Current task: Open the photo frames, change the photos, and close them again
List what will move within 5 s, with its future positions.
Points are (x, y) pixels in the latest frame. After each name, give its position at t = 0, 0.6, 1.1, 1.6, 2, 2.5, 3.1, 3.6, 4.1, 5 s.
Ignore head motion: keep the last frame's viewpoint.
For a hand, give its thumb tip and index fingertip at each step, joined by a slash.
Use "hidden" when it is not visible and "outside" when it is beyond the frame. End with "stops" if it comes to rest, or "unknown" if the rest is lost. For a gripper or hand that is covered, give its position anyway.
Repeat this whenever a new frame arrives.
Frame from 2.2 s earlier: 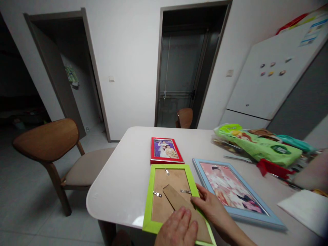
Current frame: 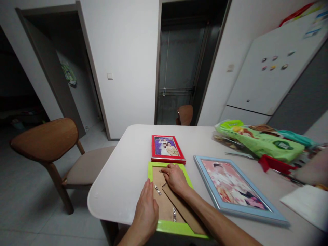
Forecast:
lime green photo frame: (173, 197) (172, 197) (174, 198) (174, 196) (175, 196) (179, 199) (181, 196) stops
brown backing board of green frame: (172, 195) (171, 195) (169, 190) (128, 193) (124, 191) (121, 190) stops
blue photo of girl in gown with cream paper back: hidden hidden hidden (173, 194) (173, 194) (177, 191) (153, 190) (154, 191) (153, 170) (184, 192)
left hand: (153, 201)/(153, 183) (153, 202)/(153, 182) (158, 192)/(155, 182) (123, 184)/(125, 185) (120, 181)/(115, 171) (208, 235)/(191, 191) (129, 201)/(128, 182) (143, 214)/(147, 190) (148, 194)/(150, 175) (170, 226)/(169, 198)
right hand: (165, 172)/(161, 171) (174, 210)/(169, 206) (176, 197)/(170, 187) (187, 190)/(185, 180) (191, 191)/(190, 175) (195, 187)/(195, 168) (199, 188)/(198, 176) (180, 187)/(178, 176) (161, 178)/(158, 172) (193, 183)/(182, 174)

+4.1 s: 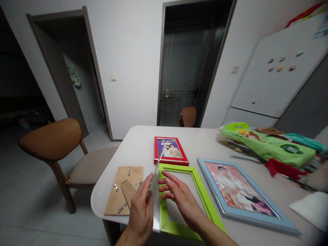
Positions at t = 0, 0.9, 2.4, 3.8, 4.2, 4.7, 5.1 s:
brown backing board of green frame: (126, 190) (126, 190) (128, 191) (183, 194) (184, 194) (183, 194) (181, 193)
blue photo of girl in gown with cream paper back: (156, 171) (187, 194) (179, 194) hidden hidden hidden hidden
left hand: (151, 195)/(153, 176) (173, 228)/(173, 200) (115, 221)/(120, 196) (187, 241)/(180, 208) (186, 243)/(179, 213) (185, 244)/(179, 212) (185, 241)/(179, 210)
right hand: (165, 179)/(161, 173) (197, 186)/(185, 176) (173, 188)/(172, 180) (199, 194)/(193, 189) (198, 187)/(194, 192) (175, 173)/(172, 175) (172, 166)/(173, 166)

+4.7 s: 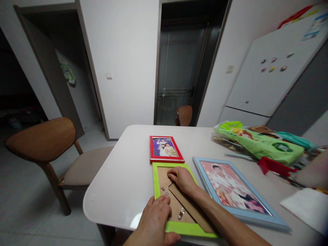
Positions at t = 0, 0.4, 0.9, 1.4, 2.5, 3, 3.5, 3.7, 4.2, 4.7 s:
lime green photo frame: (178, 196) (177, 196) (177, 196) (177, 197) (215, 188) (237, 184) (231, 187) stops
brown backing board of green frame: (177, 195) (176, 195) (175, 195) (176, 195) (212, 186) hidden hidden hidden hidden hidden
large red photo frame: (166, 148) (166, 148) (166, 148) (166, 148) (166, 148) (166, 148) (166, 148) (165, 148) (163, 166) (181, 198)
purple wedding photo with cream paper back: (166, 148) (166, 148) (166, 148) (166, 148) (166, 148) (166, 148) (166, 148) (165, 147) (163, 166) hidden
left hand: (179, 245)/(173, 213) (179, 243)/(174, 210) (176, 245)/(172, 217) (174, 244)/(172, 219) (227, 241)/(200, 196) (232, 210)/(222, 184) (181, 181)/(173, 171) (165, 172)/(160, 169) (159, 174)/(158, 168) (188, 236)/(194, 214)
right hand: (170, 173)/(167, 175) (167, 166)/(168, 166) (164, 191)/(162, 196) (185, 219)/(176, 222) (209, 200)/(191, 187) (258, 186)/(253, 178) (205, 169)/(202, 162) (170, 164)/(167, 156) (164, 188)/(162, 179) (196, 187)/(189, 174)

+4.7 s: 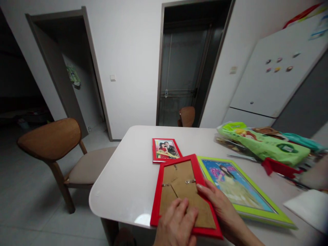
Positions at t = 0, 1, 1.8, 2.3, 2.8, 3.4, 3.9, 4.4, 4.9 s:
large red photo frame: (183, 195) (174, 198) (173, 198) (173, 197) (175, 198) (177, 199) (175, 198) (177, 197) (177, 196)
brown backing board of large red frame: (182, 193) (173, 195) (171, 195) (170, 194) (172, 195) (158, 187) (129, 191) (124, 189) (124, 189)
purple wedding photo with cream paper back: hidden hidden hidden hidden hidden hidden (174, 196) (172, 187) (149, 190)
left hand: (190, 231)/(195, 210) outside/(169, 218) (173, 245)/(170, 217) (175, 245)/(171, 218) (175, 244)/(171, 218) (151, 182)/(149, 174) (123, 184)/(121, 176) (194, 197)/(177, 168) (133, 189)/(131, 172)
right hand: (198, 184)/(191, 173) (187, 187)/(183, 187) (164, 191)/(161, 191) (166, 174)/(166, 174) (174, 191)/(173, 182) (173, 194)/(168, 181) (194, 194)/(191, 178) (187, 181)/(192, 165) (194, 190)/(190, 179)

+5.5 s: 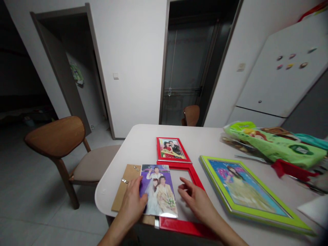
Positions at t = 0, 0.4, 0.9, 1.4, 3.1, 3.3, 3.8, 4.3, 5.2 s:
brown backing board of large red frame: (131, 189) (131, 189) (131, 189) (131, 189) (186, 205) (185, 194) (185, 192) (184, 193) (181, 192)
purple wedding photo with cream paper back: (158, 191) (160, 173) (170, 182) (190, 197) (176, 171) hidden hidden hidden hidden
left hand: (146, 196)/(146, 178) (159, 191)/(161, 172) (161, 180)/(156, 170) (167, 205)/(164, 186) outside/(180, 211) (186, 235)/(179, 205) (183, 237)/(176, 210) (180, 236)/(175, 212) (180, 238)/(174, 212)
right hand: (180, 188)/(178, 177) (170, 173)/(165, 166) (188, 186)/(182, 186) (199, 185)/(188, 174) unknown

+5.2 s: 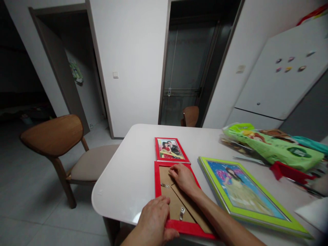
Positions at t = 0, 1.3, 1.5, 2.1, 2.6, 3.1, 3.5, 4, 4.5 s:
large red photo frame: (181, 196) (181, 197) (183, 196) (246, 182) (247, 186) stops
small red photo frame with couple portrait: (171, 150) (171, 150) (171, 150) (171, 150) (171, 150) (172, 152) (176, 184) (176, 187) (163, 183)
left hand: (177, 240)/(172, 214) (182, 245)/(177, 216) (187, 237)/(183, 216) (253, 210)/(218, 172) (232, 207)/(227, 189) (181, 176)/(175, 159) (192, 243)/(180, 201) (209, 233)/(197, 210) (145, 198)/(143, 185)
right hand: (170, 171)/(170, 172) (194, 213)/(182, 200) (213, 196)/(204, 186) (254, 182)/(241, 173) (261, 181)/(257, 177) (204, 191)/(196, 179) (199, 197)/(196, 183) (204, 197)/(201, 180) (174, 204)/(169, 190)

